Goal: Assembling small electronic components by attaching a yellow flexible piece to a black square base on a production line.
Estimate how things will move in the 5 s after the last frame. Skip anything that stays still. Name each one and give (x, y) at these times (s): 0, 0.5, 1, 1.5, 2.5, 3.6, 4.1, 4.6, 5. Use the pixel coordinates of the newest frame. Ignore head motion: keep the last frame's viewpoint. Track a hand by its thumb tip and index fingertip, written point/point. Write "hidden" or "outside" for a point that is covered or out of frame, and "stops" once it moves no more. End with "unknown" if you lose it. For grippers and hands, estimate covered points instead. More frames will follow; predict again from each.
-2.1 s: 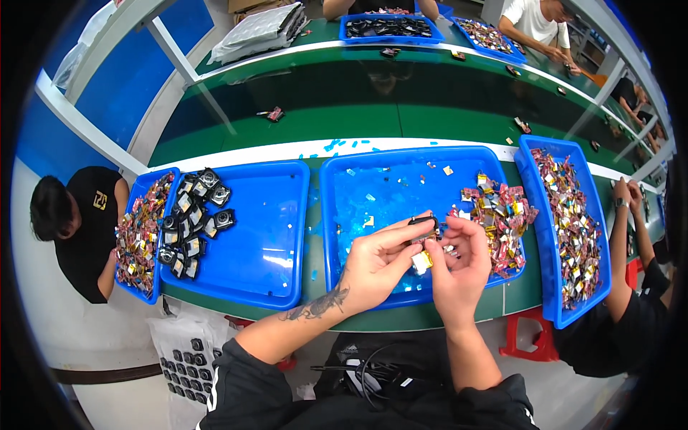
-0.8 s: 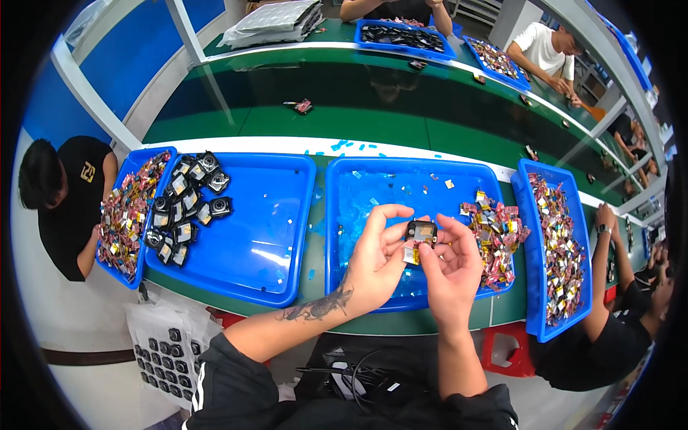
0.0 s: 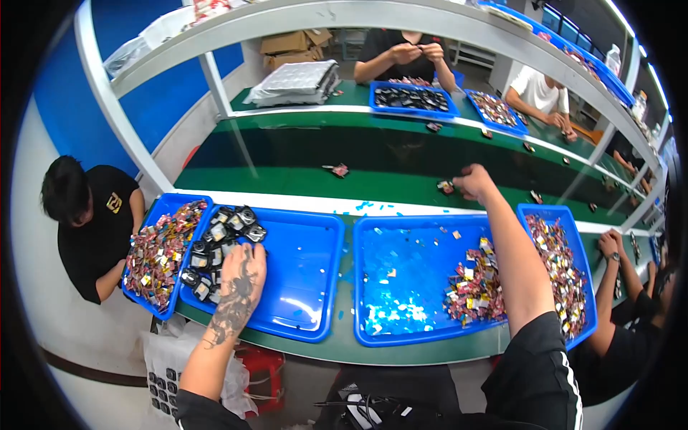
black square base with wired circuit: (447, 187) (493, 196) stops
black square base: (322, 246) (405, 235) (399, 241) (429, 288) (416, 273) (402, 264) (408, 270) (406, 267) (418, 270)
red circuit with yellow piece: hidden hidden (473, 252) (451, 289) (447, 295) (429, 280) (427, 286) (435, 300) (419, 290)
left hand: (252, 259)/(254, 251) (405, 239)/(409, 232) (404, 248)/(403, 240) (435, 298)/(455, 288) (432, 297)/(433, 288) (428, 284)/(426, 281) (428, 284)/(432, 269) (413, 267)/(406, 248) (421, 271)/(412, 263)
right hand: (456, 180)/(462, 171) (488, 249)/(487, 243) (481, 241)/(482, 232) (450, 270)/(451, 258) (442, 282)/(441, 291) (444, 275)/(452, 273) (436, 281)/(436, 271) (446, 287)/(445, 280) (435, 283)/(434, 274)

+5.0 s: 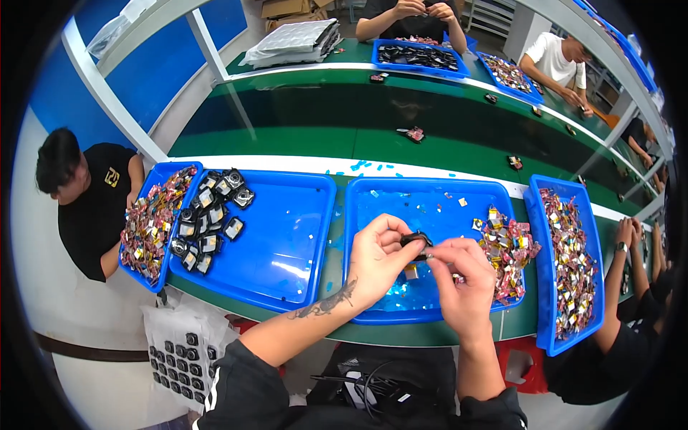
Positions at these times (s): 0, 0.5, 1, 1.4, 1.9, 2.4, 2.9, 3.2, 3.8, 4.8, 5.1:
black square base: (416, 243) (416, 238) (428, 238) (437, 245) (435, 236) (450, 254) (446, 257) (443, 252) (408, 200) (447, 148) (447, 148)
red circuit with yellow piece: (416, 267) (426, 254) (431, 262) (444, 268) (440, 261) (448, 275) (442, 275) (437, 271) (413, 208) (439, 143) (439, 143)
black square base: hidden hidden hidden hidden hidden hidden hidden hidden hidden (277, 202) (408, 211)
left hand: (420, 244)/(410, 234) (425, 254)/(429, 227) (425, 261)/(432, 235) (425, 265)/(435, 239) (416, 247)/(419, 216) (429, 273)/(444, 260) (430, 283)/(440, 270) (429, 278)/(441, 259) (418, 242)/(398, 186) (279, 194)/(273, 179) (404, 210)/(411, 195)
right hand: (435, 259)/(434, 249) (440, 250)/(443, 243) (438, 257)/(442, 250) (440, 262)/(458, 262) (449, 275)/(456, 258) (453, 278)/(453, 272) (447, 276)/(459, 262) (444, 274)/(459, 258) (447, 202)/(448, 171) (500, 197)/(497, 191) (480, 226)/(480, 220)

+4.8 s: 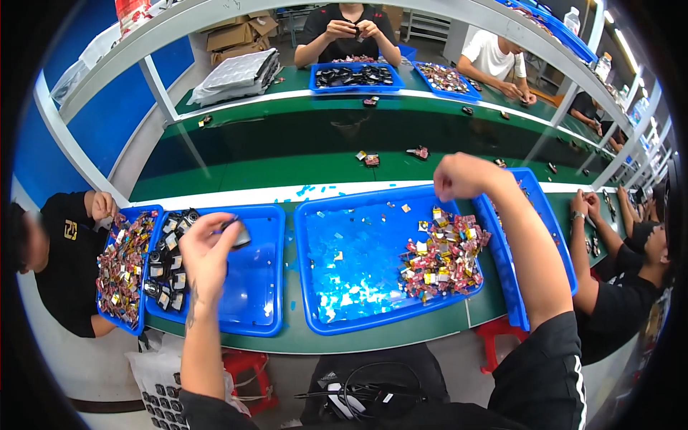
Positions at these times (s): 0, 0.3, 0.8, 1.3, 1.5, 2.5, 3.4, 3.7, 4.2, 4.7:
black square base: (237, 233) (356, 225) (372, 247) (368, 253) (355, 245) (379, 244) (382, 242) (386, 250) (382, 254) (384, 270)
red circuit with yellow piece: hidden (430, 234) (393, 280) (396, 277) (378, 268) (377, 258) (377, 265) (384, 276) (384, 273) (390, 279)
left hand: (237, 226)/(230, 213) (351, 225)/(357, 211) (391, 280)/(392, 260) (391, 284)/(387, 274) (381, 271)/(378, 262) (372, 261)/(377, 231) (375, 262)/(381, 234) (375, 264)/(381, 238) (372, 271)/(394, 258) (383, 285)/(387, 276)
right hand: (447, 197)/(443, 193) (432, 228)/(432, 222) (399, 269)/(401, 260) (392, 258)/(391, 265) (393, 253)/(391, 245) (387, 255)/(387, 247) (385, 256)/(384, 249) (388, 254)/(405, 254) (398, 270)/(400, 262) (407, 277)/(408, 270)

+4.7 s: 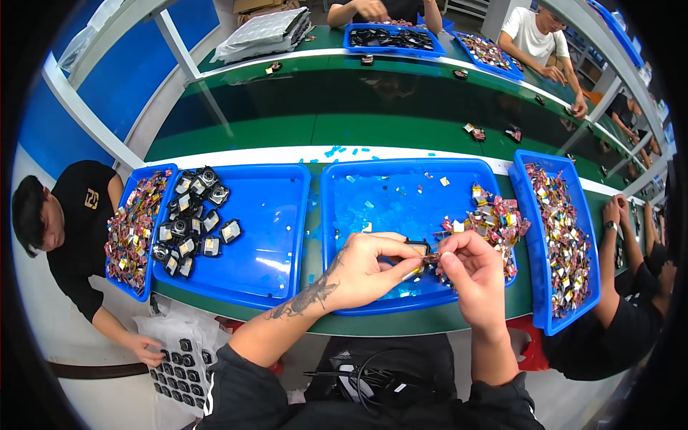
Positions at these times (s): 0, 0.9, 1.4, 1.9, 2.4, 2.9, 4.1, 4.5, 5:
black square base: (417, 248) (420, 241) (400, 130) (414, 130) (445, 131) stops
red circuit with yellow piece: (427, 261) (412, 249) (390, 128) (405, 127) (439, 126) stops
black square base: hidden hidden hidden (290, 216) (396, 199) (401, 206) (415, 219) (422, 221) (427, 217)
red circuit with yellow piece: hidden hidden hidden hidden (490, 214) (484, 228) (439, 248) (420, 253) (426, 249)
left hand: (414, 265)/(420, 254) (410, 255)/(423, 228) (251, 223)/(244, 203) (282, 210)/(279, 206) (395, 187)/(405, 188) (419, 225)/(429, 203) (421, 236)/(434, 229) (410, 231)/(421, 192) (417, 237)/(428, 202)
right hand: (442, 260)/(444, 251) (421, 251)/(438, 219) (405, 131)/(411, 117) (374, 133)/(377, 130) (501, 221)/(502, 211) (488, 229)/(490, 224) (438, 246)/(440, 230) (428, 240)/(430, 231) (432, 230)/(431, 221)

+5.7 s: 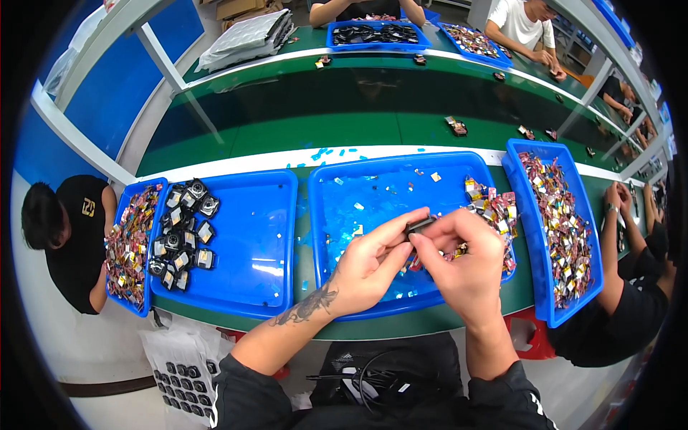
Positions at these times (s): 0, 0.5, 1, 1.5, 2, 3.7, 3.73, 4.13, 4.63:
black square base: (420, 226) (425, 214) (418, 249) (420, 246) (420, 255) (435, 126) stops
red circuit with yellow piece: (417, 256) (430, 245) (440, 277) (437, 266) (423, 270) (437, 125) stops
black square base: hidden hidden hidden hidden hidden (217, 256) (219, 256) (340, 190) (403, 218)
red circuit with yellow piece: hidden hidden hidden hidden hidden hidden hidden (498, 209) (474, 246)
left hand: (409, 248)/(420, 210) (401, 234)/(408, 191) (410, 252)/(434, 238) (413, 261)/(426, 250) (423, 266)/(436, 235) (212, 255)/(205, 249) (214, 249)/(208, 245) (345, 185)/(351, 173) (425, 245)/(435, 225)
right hand: (423, 237)/(434, 236) (421, 264)/(433, 247) (434, 259)/(437, 249) (449, 258)/(448, 251) (436, 255)/(449, 232) (487, 149)/(488, 146) (492, 164)/(494, 160) (508, 200)/(512, 205) (483, 230)/(483, 220)

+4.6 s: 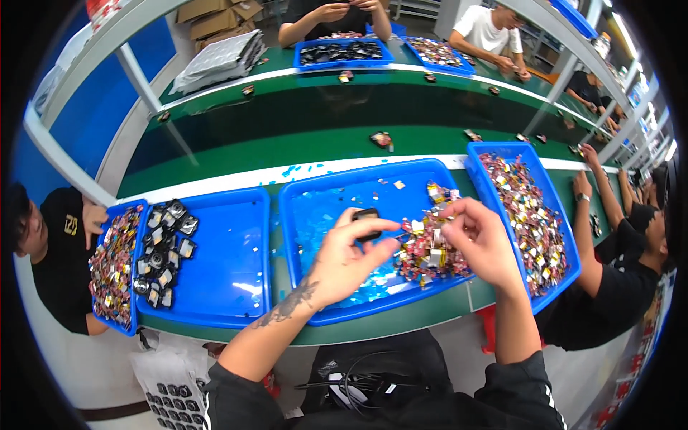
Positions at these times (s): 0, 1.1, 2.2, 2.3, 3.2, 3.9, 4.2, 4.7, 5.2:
black square base: (367, 225) (371, 243) (376, 227) (379, 229) (382, 224) (384, 228) (388, 236) (383, 228) (383, 238)
red circuit with yellow piece: (439, 245) (400, 260) (387, 253) (386, 254) (390, 258) (390, 261) (394, 266) (390, 259) (397, 265)
left hand: (389, 248)/(397, 229) (391, 266)/(390, 259) (371, 243)/(375, 210) (373, 247)/(379, 216) (375, 243)/(383, 212) (375, 248)/(384, 221) (375, 249)/(386, 223) (373, 256)/(392, 235) (385, 267)/(393, 243)
right hand: (446, 229)/(445, 220) (403, 255)/(407, 248) (383, 250)/(386, 242) (382, 245)/(383, 239) (388, 236)/(387, 231) (383, 241)/(388, 239) (389, 244)/(406, 236) (403, 257)/(403, 248) (410, 277)/(415, 258)

